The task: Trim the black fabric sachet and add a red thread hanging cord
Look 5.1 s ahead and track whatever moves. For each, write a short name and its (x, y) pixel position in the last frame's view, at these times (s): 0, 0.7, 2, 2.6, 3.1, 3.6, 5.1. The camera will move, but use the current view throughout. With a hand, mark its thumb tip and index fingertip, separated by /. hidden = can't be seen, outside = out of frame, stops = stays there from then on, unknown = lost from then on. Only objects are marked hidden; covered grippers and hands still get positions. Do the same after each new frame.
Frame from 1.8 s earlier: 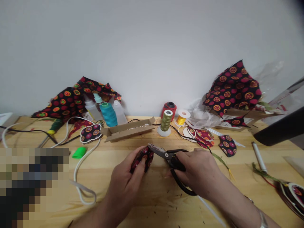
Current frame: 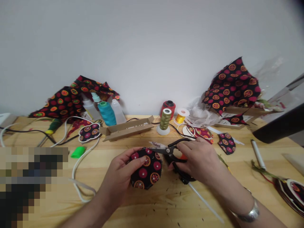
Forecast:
round black patterned fabric sachet: (146, 168) (147, 170) (150, 178) (149, 175) (150, 176) (152, 179) (152, 173)
black-handled scissors: (173, 154) (175, 157) (175, 158) (172, 157) (177, 156) (178, 157) (184, 148)
left hand: (150, 157)/(147, 149) (151, 158)/(149, 151) (153, 164)/(154, 155) (153, 161)/(153, 152) (152, 163)/(152, 154) (156, 166)/(157, 159) (152, 161)/(150, 154)
right hand: (174, 161)/(181, 154) (177, 165)/(182, 158) (178, 164)/(182, 159) (177, 162)/(181, 160) (172, 160)/(182, 160) (168, 161)/(172, 160) (174, 153)/(175, 152)

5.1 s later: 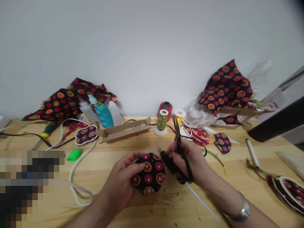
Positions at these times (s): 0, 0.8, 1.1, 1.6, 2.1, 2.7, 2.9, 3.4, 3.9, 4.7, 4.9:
round black patterned fabric sachet: (149, 174) (150, 173) (146, 165) (149, 168) (153, 162) (147, 169) (143, 167) (143, 166) (143, 167) (149, 179) (148, 178)
black-handled scissors: (181, 148) (179, 152) (183, 147) (176, 153) (182, 149) (176, 154) (171, 156) (170, 155) (170, 155) (179, 151) (173, 157)
left hand: (149, 162)/(148, 156) (153, 165)/(159, 158) (148, 160)/(151, 153) (149, 162)/(154, 151) (143, 174)/(151, 147) (151, 161)/(153, 154) (147, 158)/(148, 151) (147, 159)/(149, 151) (147, 159)/(149, 152) (154, 169)/(157, 162) (153, 169)/(156, 163)
right hand: (171, 153)/(171, 153) (167, 158)/(167, 156) (170, 153)/(172, 152) (161, 164)/(167, 159) (166, 156)/(171, 154) (164, 164)/(173, 156) (167, 162)/(174, 155) (167, 160)/(177, 156) (168, 159)/(175, 155) (168, 155)/(178, 155) (171, 163)/(175, 158)

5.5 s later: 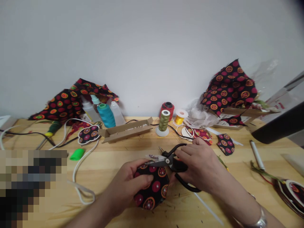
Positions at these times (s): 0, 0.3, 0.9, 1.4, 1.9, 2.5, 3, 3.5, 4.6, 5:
round black patterned fabric sachet: (151, 186) (150, 186) (150, 187) (150, 187) (150, 187) (152, 176) (154, 178) (146, 166) (145, 161) (145, 162)
black-handled scissors: (173, 163) (172, 163) (173, 163) (173, 163) (173, 164) (181, 153) (178, 154) (176, 156) (170, 155) (171, 154)
left hand: (156, 178)/(162, 163) (156, 178)/(162, 163) (155, 178)/(161, 161) (155, 179)/(161, 163) (156, 178)/(160, 169) (157, 168)/(158, 159) (157, 172)/(160, 162) (152, 161)/(152, 153) (149, 157)/(148, 148) (150, 157)/(149, 149)
right hand: (177, 165)/(180, 162) (180, 163)/(181, 162) (181, 163)/(181, 163) (180, 164)/(181, 164) (181, 165)/(182, 164) (167, 169)/(174, 162) (165, 170)/(170, 165) (170, 165)/(176, 158) (170, 158)/(177, 156) (170, 158)/(176, 155)

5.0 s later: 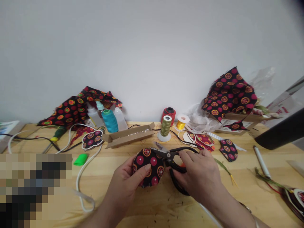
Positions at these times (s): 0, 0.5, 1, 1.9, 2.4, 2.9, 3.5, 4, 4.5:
black-handled scissors: (174, 160) (179, 156) (175, 161) stops
right hand: (173, 164)/(179, 161) (175, 161)/(185, 162) (176, 168)/(183, 165) (173, 162)/(183, 166) (177, 166)/(182, 160) (177, 164)/(184, 160) (179, 166)/(185, 162) (177, 167)/(184, 163) (174, 170)/(183, 164)

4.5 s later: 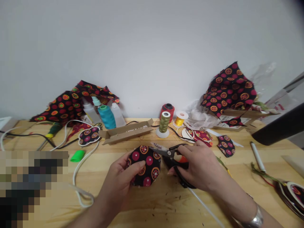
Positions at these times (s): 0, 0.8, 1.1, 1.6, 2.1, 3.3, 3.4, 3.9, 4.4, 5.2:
round black patterned fabric sachet: (144, 166) (144, 166) (147, 170) (155, 187) (157, 192) (156, 186) (157, 186) (148, 168) (148, 169) (144, 166)
black-handled scissors: (174, 157) (174, 157) (177, 153) (182, 154) (173, 165) (171, 165) (171, 165) (192, 156) (179, 154) (172, 157)
left hand: (149, 160)/(149, 151) (149, 160)/(149, 153) (152, 163)/(152, 154) (161, 180)/(163, 172) (163, 188)/(166, 181) (163, 180)/(164, 175) (164, 182)/(165, 176) (154, 164)/(153, 154) (155, 167)/(153, 155) (151, 159)/(150, 153)
right hand: (172, 166)/(181, 160) (177, 161)/(182, 157) (177, 158)/(185, 156) (170, 165)/(174, 162) (170, 172)/(171, 172) (169, 169)/(172, 170) (173, 171)/(173, 171) (173, 177)/(180, 173) (164, 167)/(170, 162) (169, 164)/(174, 159)

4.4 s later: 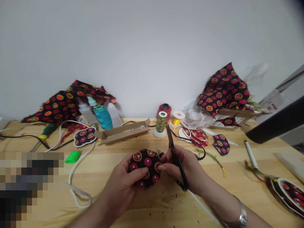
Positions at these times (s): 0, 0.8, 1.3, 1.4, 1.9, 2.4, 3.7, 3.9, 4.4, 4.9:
round black patterned fabric sachet: (145, 168) (140, 166) (136, 163) (136, 163) (137, 163) (137, 163) (138, 164) (134, 160) (136, 161) (144, 164)
black-handled scissors: (175, 154) (168, 157) (167, 156) (166, 157) (166, 156) (165, 156) (174, 150) (167, 156) stops
left hand: (151, 167)/(150, 155) (147, 159)/(147, 153) (141, 155)/(141, 148) (141, 155)/(141, 149) (142, 155)/(142, 149) (142, 155)/(141, 149) (143, 157)/(143, 150) (139, 151)/(138, 144) (137, 153)/(137, 146) (146, 158)/(143, 146)
right hand: (160, 166)/(166, 162) (165, 164)/(170, 158) (170, 161)/(170, 156) (169, 161)/(170, 156) (169, 160)/(170, 157) (167, 160)/(169, 156) (167, 153)/(175, 155) (166, 160)/(172, 156) (166, 159)/(171, 157) (166, 159)/(172, 159)

